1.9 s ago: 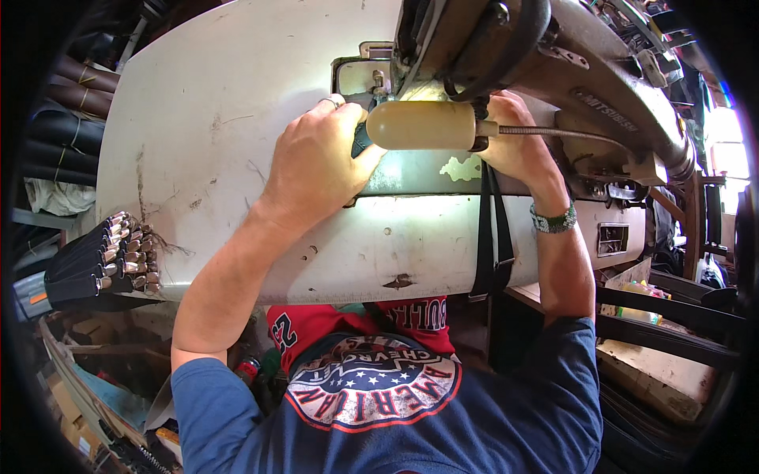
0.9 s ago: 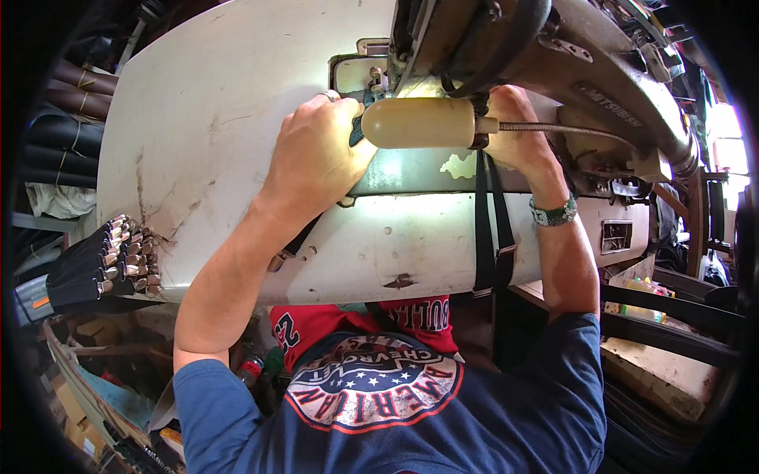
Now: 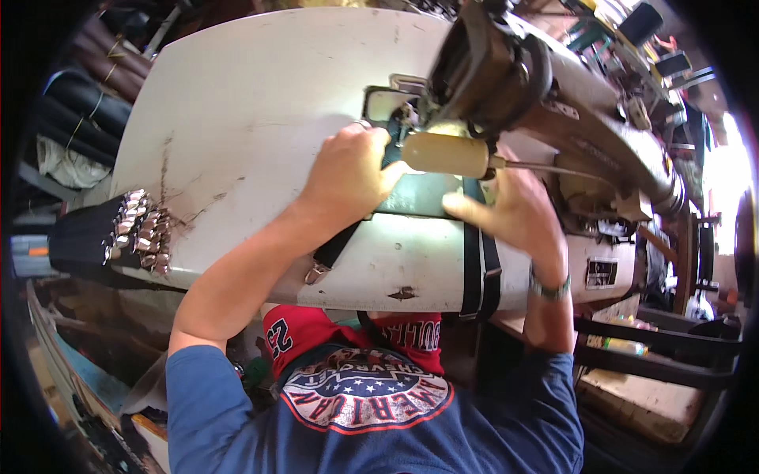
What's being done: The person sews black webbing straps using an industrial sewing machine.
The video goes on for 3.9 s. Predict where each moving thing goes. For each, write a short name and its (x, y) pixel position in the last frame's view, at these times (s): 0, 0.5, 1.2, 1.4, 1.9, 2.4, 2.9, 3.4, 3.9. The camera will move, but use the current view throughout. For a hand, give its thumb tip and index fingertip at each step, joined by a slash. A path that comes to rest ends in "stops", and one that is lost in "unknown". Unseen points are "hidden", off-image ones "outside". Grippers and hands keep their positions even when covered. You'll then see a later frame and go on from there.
black suspender strap with metal clips: (393, 145) (403, 152) (390, 140) (418, 140) (394, 121) (394, 137) (394, 137) (395, 161) (394, 159)
left hand: (400, 162)/(385, 150) (431, 170)/(392, 159) (433, 84)/(424, 81) (424, 67)/(423, 65) (390, 7)/(380, 0) (365, 60)/(360, 41) (343, 208)/(368, 169) (349, 207)/(392, 156) (367, 235)/(391, 161)

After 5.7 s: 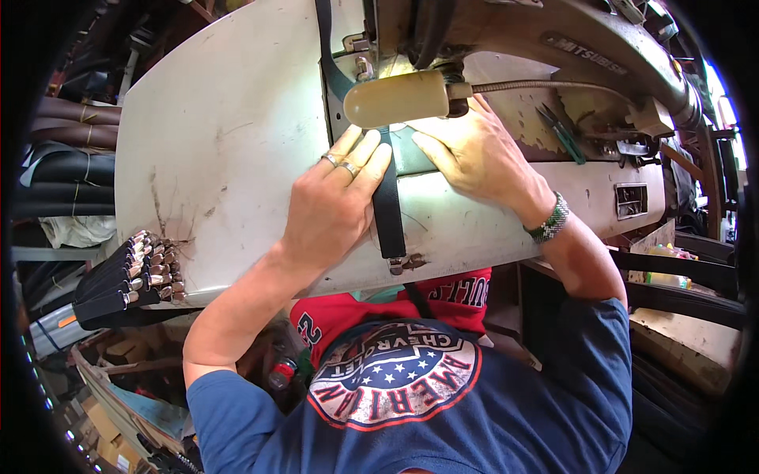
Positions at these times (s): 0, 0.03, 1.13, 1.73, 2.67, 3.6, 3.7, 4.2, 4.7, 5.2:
black suspender strap with metal clips: (378, 130) (378, 130) (383, 134) (380, 133) (384, 134) (387, 133) (389, 133) (384, 134) (365, 100) (365, 120)
left hand: (378, 176)/(385, 152) (378, 176)/(385, 152) (382, 172)/(388, 150) (376, 170)/(385, 143) (375, 171)/(393, 141) (384, 169)/(404, 140) (385, 168)/(405, 140) (379, 170)/(397, 136) (350, 82)/(350, 74) (359, 118)/(354, 112)
right hand: (427, 142)/(416, 123) (427, 142)/(416, 122) (426, 146)/(412, 125) (428, 147)/(412, 129) (426, 148)/(410, 128) (701, 105)/(694, 98) (705, 97)/(700, 89) (691, 102)/(686, 88) (693, 105)/(697, 99) (433, 133)/(444, 108)

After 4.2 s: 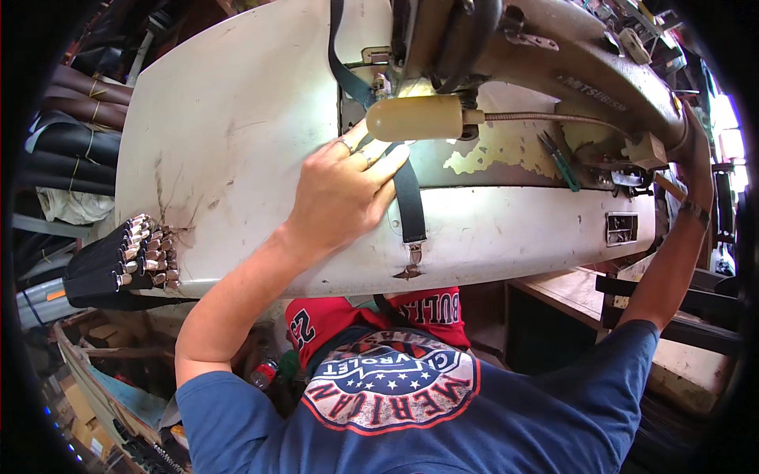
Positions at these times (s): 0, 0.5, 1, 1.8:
black suspender strap with metal clips: (394, 147) (378, 112) (377, 130) (371, 127)
sewing machine handwheel: (685, 130) (684, 140) (693, 144) (693, 144)
left hand: (385, 181)/(406, 150) (366, 92)/(366, 84) (371, 129)/(366, 122) (382, 136)/(370, 113)
right hand: (692, 138)/(689, 124) (694, 141)/(698, 135) (440, 151)/(452, 127) (429, 142)/(427, 113)

